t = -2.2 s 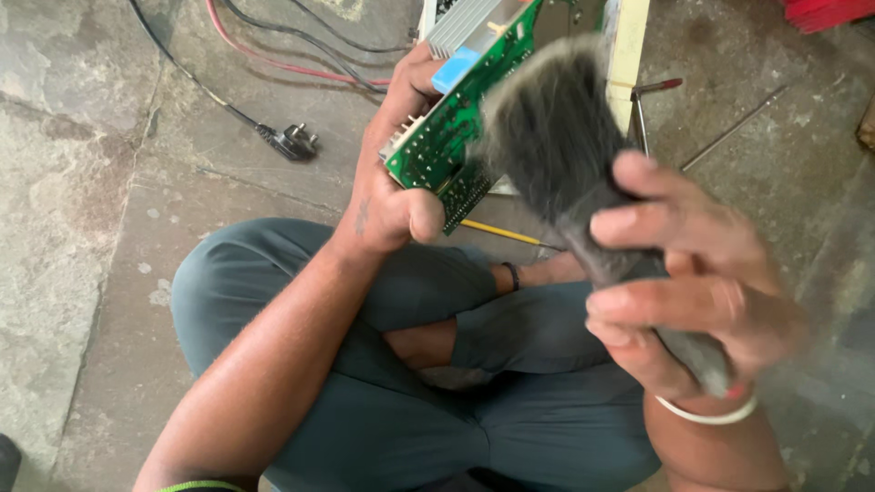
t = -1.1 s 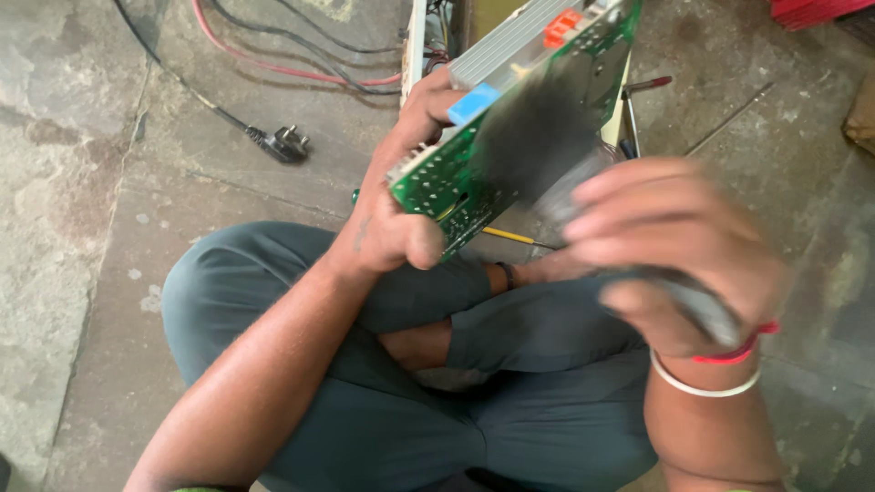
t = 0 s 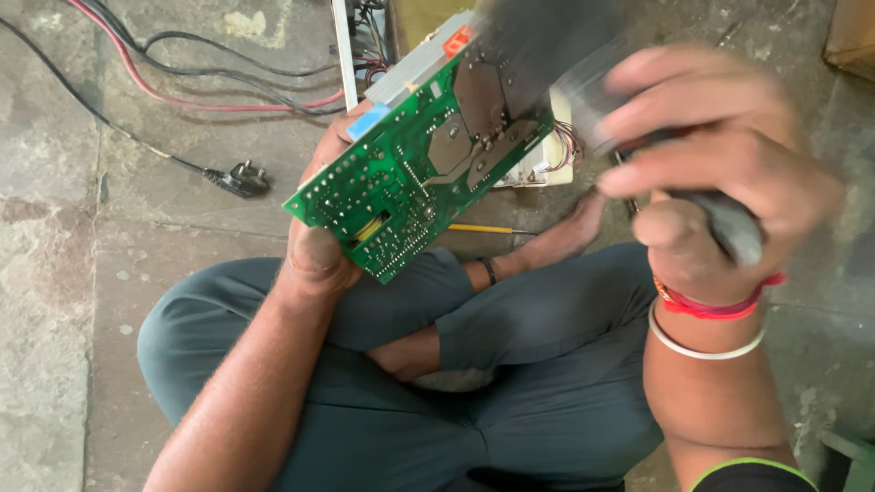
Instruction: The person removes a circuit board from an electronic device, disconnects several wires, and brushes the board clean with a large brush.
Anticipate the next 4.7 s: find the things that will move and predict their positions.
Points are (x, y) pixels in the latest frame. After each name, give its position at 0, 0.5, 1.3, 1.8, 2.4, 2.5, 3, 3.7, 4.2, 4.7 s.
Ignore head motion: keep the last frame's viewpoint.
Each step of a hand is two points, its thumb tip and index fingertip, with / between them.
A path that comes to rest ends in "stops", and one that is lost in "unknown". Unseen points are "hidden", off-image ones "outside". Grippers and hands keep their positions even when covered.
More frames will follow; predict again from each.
green circuit board with heat sinks: (424, 148) (418, 137) (398, 124) (432, 158) (432, 173) (431, 173) (435, 172) (444, 182) (438, 177) (449, 176)
large paint brush: (622, 116) (641, 197) (755, 7) (665, 162) (631, 187) (630, 187) (626, 184) (621, 183) (720, 118) (688, 98)
left hand: (321, 206)/(384, 109) (269, 237)/(371, 116) (185, 192)/(318, 107) (221, 203)/(377, 122) (225, 203)/(378, 127) (223, 203)/(377, 127) (228, 201)/(377, 126) (228, 193)/(388, 129) (242, 197)/(392, 131) (274, 185)/(397, 136)
right hand: (616, 219)/(613, 194) (611, 205)/(625, 189) (858, 78)/(822, 34) (709, 100)/(677, 113) (591, 171)/(601, 137) (588, 174)/(600, 137) (572, 161)/(587, 118) (576, 163)/(581, 119) (687, 106)/(683, 85) (739, 148)/(683, 114)

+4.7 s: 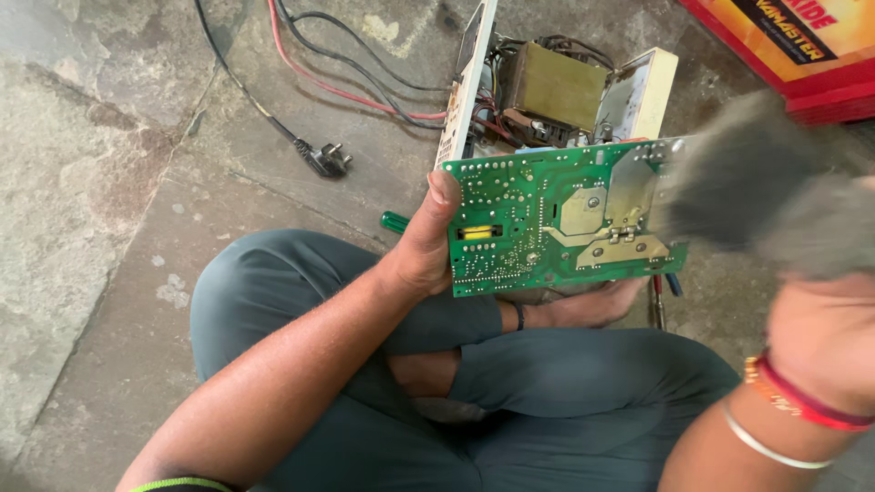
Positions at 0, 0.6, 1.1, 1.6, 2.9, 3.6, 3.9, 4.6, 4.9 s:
green circuit board with heat sinks: (577, 219) (559, 198) (560, 197) (553, 193) (567, 221) (562, 168) (559, 170) (568, 180) (569, 180)
large paint brush: (813, 219) (672, 251) (839, 225) (771, 254) hidden (659, 287) (656, 292) (721, 260) (782, 239)
left hand: (435, 178)/(525, 170) (450, 195)/(516, 162) (449, 193)/(504, 153) (427, 195)/(500, 152) (410, 135)/(505, 138) (435, 155)/(519, 138) (436, 157)/(516, 140) (461, 174)/(515, 138) (462, 182)/(517, 142)
right hand: (856, 271)/(799, 230) (646, 341)/(684, 290) (773, 317)/(773, 259) (753, 306)/(729, 272) (743, 285)/(654, 274) (744, 350)/(678, 305) (722, 355)/(673, 303) (698, 261)/(718, 236) (776, 244)/(784, 219)

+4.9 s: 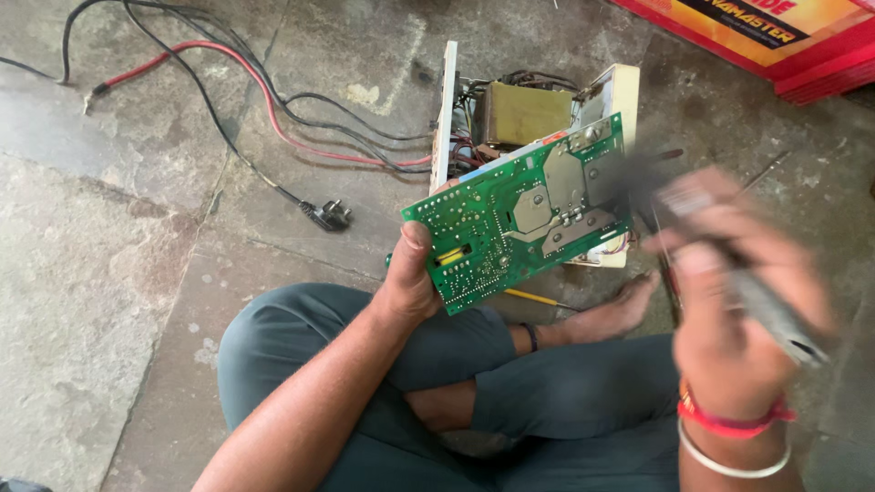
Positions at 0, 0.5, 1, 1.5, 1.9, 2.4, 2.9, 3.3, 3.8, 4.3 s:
green circuit board with heat sinks: (520, 213) (534, 235) (511, 207) (491, 190) (511, 212) (772, 67) (561, 235) (440, 255) (432, 231) (453, 248)
large paint brush: (704, 246) (703, 239) (611, 260) (690, 260) (644, 270) (745, 248) (672, 335) (727, 305) (701, 235) (653, 316)
left hand: (411, 234)/(474, 184) (434, 244)/(501, 211) (378, 235)/(461, 181) (343, 204)/(439, 166) (345, 208)/(456, 181) (504, 254)/(502, 226) (366, 228)/(480, 177) (353, 217)/(444, 200) (369, 185)/(462, 191) (406, 205)/(457, 173)
right hand: (696, 252)/(706, 225) (681, 267)/(675, 243) (584, 294)/(579, 290) (667, 209)/(647, 181) (623, 228)/(593, 211) (850, 163)/(772, 160) (598, 312)/(669, 237) (657, 290)/(659, 271) (783, 246)/(712, 211) (600, 293)/(590, 279)

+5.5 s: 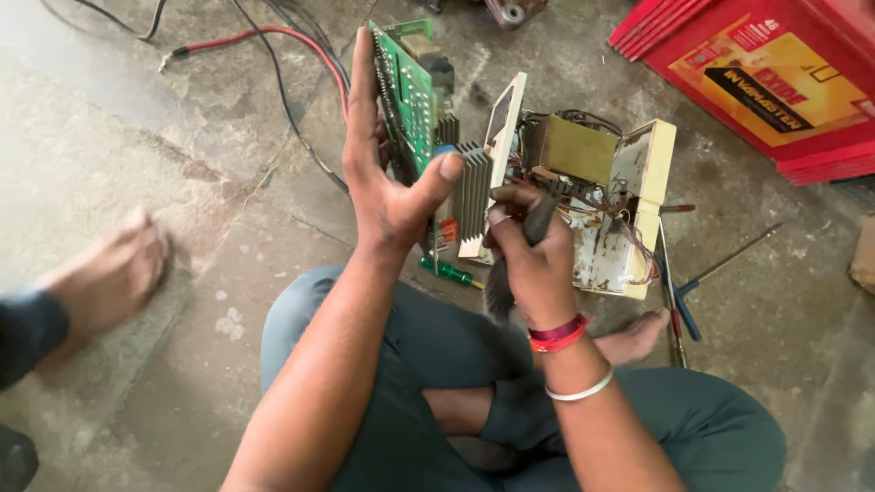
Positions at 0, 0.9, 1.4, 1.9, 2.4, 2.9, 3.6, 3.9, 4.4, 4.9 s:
green circuit board with heat sinks: (431, 144) (418, 144) (409, 143) (419, 144) (409, 151) (423, 156) (448, 163) (445, 165) (434, 160) (445, 169)
large paint brush: (520, 253) (479, 252) (490, 240) (476, 224) (481, 241) (479, 257) (495, 244) (555, 303) (549, 280) (578, 207)
left hand: (456, 163)/(360, 51) (382, 106)/(418, 63) (367, 99)/(425, 103) (381, 105)/(435, 116) (366, 102)/(424, 103) (384, 113)/(446, 116) (404, 118)/(462, 118) (388, 112)/(433, 101) (389, 113)/(453, 113) (434, 137)/(415, 73)
right hand: (497, 215)/(495, 203) (473, 269)/(477, 209) (490, 259)/(490, 206) (482, 244)/(475, 197) (493, 258)/(483, 206) (490, 276)/(480, 223) (495, 257)/(497, 206) (579, 249)/(542, 226) (573, 273)/(557, 255) (532, 205)/(585, 193)

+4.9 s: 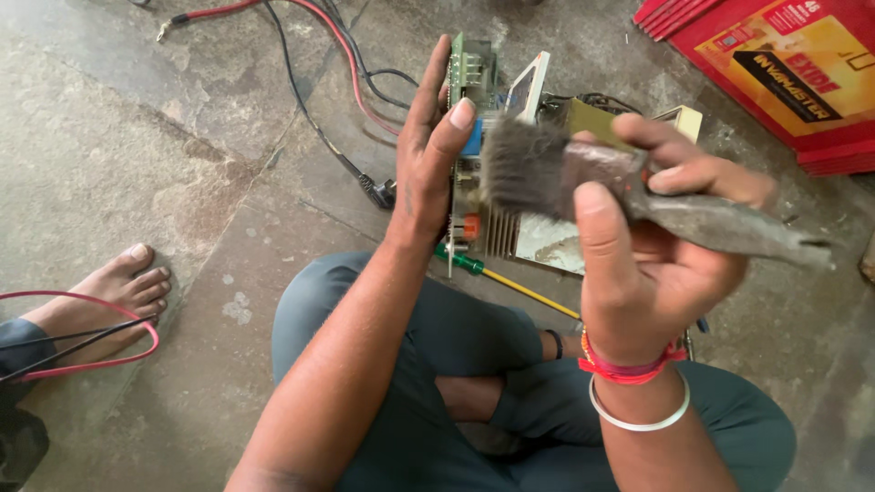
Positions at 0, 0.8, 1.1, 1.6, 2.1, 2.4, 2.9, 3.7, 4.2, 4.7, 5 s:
green circuit board with heat sinks: (472, 150) (464, 135) (467, 135) (466, 141) (462, 146) (451, 147) (449, 138) (433, 132) (429, 134) (428, 138) (444, 151)
large paint brush: (636, 194) (572, 226) (587, 221) (651, 252) (657, 284) (641, 291) (522, 317) (546, 319) (536, 308) stops
left hand: (466, 115)/(442, 45) (471, 144)/(388, 26) (471, 141)/(394, 35) (426, 116)/(454, 70) (404, 108)/(477, 93) (393, 102)/(471, 98) (390, 100)/(455, 90) (352, 99)/(422, 84) (345, 107)/(411, 99) (348, 110)/(414, 98) (350, 113)/(417, 100)
right hand: (585, 191)/(644, 179) (537, 209)/(535, 180) (545, 210)/(544, 180) (612, 248)/(610, 210) (635, 289)/(630, 256) (616, 295)/(612, 263) (496, 305)/(503, 270) (519, 309)/(519, 280) (510, 298)/(511, 273) stops

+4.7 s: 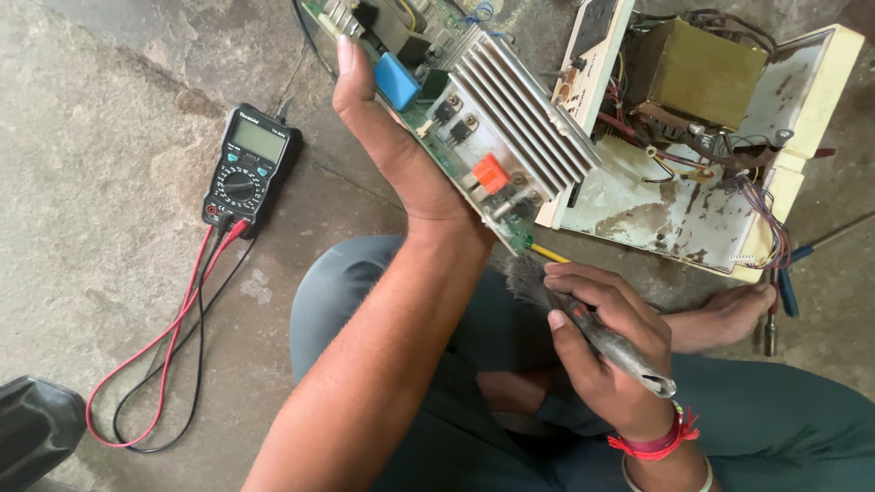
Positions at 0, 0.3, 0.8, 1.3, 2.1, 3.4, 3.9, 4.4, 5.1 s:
green circuit board with heat sinks: (462, 98) (484, 113) (490, 116) (499, 120) (487, 111) (504, 114) (535, 133) (569, 144) (589, 150)
large paint brush: (588, 324) (589, 324) (589, 316) (591, 315) (591, 313) (602, 321) (579, 403) (562, 392) (554, 390)
left hand: (343, 64)/(442, 33) (351, 62)/(448, 34) (348, 69)/(449, 44) (359, 83)/(443, 55) (353, 69)/(448, 37) (378, 63)/(475, 33) (433, 78)/(518, 65) (492, 95)/(574, 103) (533, 102)/(594, 118)
right hand: (555, 309)/(559, 280) (556, 308)/(560, 277) (557, 303)/(563, 272) (559, 302)/(563, 274) (558, 301)/(565, 269) (566, 308)/(575, 277) (579, 380)/(515, 359) (555, 356)/(508, 357) (552, 349)/(508, 359)

